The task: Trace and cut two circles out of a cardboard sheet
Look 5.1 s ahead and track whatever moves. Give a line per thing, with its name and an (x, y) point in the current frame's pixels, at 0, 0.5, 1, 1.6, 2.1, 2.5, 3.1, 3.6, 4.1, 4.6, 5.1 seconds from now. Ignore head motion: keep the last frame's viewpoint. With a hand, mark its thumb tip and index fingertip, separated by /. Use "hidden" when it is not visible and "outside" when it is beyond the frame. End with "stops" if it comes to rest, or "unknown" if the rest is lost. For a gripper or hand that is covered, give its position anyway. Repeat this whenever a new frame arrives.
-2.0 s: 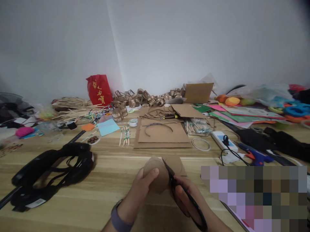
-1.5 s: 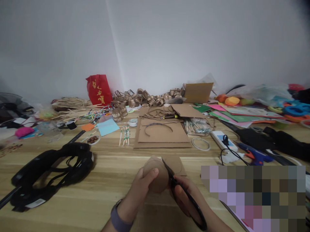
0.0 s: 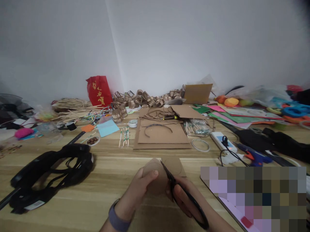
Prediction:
round-cut brown cardboard piece: (156, 177) (154, 180) (154, 182) (154, 183) (154, 184) (154, 184) (154, 183) (154, 184) (153, 183) (154, 178) (154, 179)
left hand: (159, 171)/(158, 166) (160, 171)/(160, 170) (163, 175)/(160, 175) (164, 176)/(161, 175) (163, 178)/(161, 175) (163, 178)/(162, 175) (163, 177)/(162, 174) (163, 178)/(162, 174) (163, 176)/(162, 173) (161, 170)/(159, 169) (162, 172)/(161, 172)
right hand: (175, 185)/(170, 197) (164, 193)/(164, 192) (169, 190)/(159, 184) (168, 191)/(158, 184) (164, 192)/(160, 187) (162, 192)/(161, 188) (168, 189)/(160, 187) (168, 191)/(164, 191) (166, 191)/(164, 188) (162, 188)/(163, 179) (166, 190)/(161, 176)

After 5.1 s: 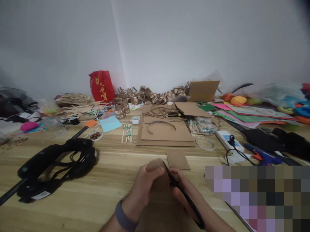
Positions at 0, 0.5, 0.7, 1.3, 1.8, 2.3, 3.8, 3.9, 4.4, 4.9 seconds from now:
black scissors: (181, 190) (182, 191) (182, 190) (182, 190) (181, 190) (190, 181) (186, 187) (186, 187) (186, 190) (186, 191)
round-cut brown cardboard piece: (158, 176) (158, 175) (158, 176) (159, 176) (153, 170) (161, 175) (161, 177) stops
left hand: (167, 169)/(165, 168) (168, 170)/(166, 169) (167, 169)/(165, 170) (167, 170)/(165, 171) (158, 160)/(155, 160) (167, 167)/(164, 165) (171, 173)/(169, 167) (171, 174)/(170, 169) stops
right hand: (171, 187)/(165, 173) (169, 187)/(164, 174) (168, 187)/(165, 176) (168, 186)/(167, 178) (169, 188)/(164, 178) (172, 172)/(176, 174) (170, 186)/(178, 191) (171, 186)/(176, 191) (178, 185)/(169, 191) unknown

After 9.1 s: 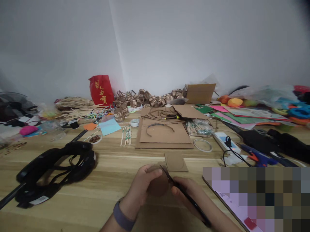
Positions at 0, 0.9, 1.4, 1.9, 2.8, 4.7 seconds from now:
right hand: (167, 187)/(172, 196) (171, 186)/(165, 194) (171, 186)/(168, 197) unknown

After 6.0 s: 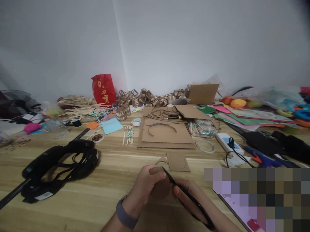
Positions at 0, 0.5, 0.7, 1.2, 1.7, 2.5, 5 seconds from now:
left hand: (167, 174)/(163, 174) (166, 168)/(166, 166) (167, 169)/(165, 165) (169, 173)/(167, 171) (170, 173)/(168, 171) (169, 174)/(168, 171) (169, 173)/(166, 174)

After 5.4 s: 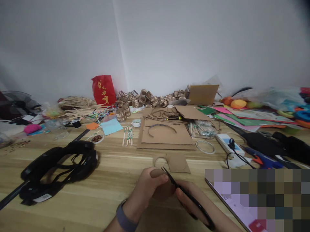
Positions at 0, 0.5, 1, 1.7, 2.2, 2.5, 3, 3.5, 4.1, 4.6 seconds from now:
black scissors: (186, 196) (186, 196) (186, 196) (185, 197) (187, 191) (187, 188) (187, 194) (185, 197) stops
left hand: (171, 177)/(167, 177) (172, 178)/(168, 179) (171, 178)/(166, 177) (171, 178)/(166, 178) (166, 171)/(164, 167) (172, 179)/(164, 174) (172, 175)/(167, 176) (175, 181)/(168, 181) (173, 183)/(166, 183) (170, 174)/(162, 175)
right hand: (174, 188)/(170, 200) (175, 188)/(165, 196) (175, 187)/(177, 202) (173, 187)/(178, 203) unknown

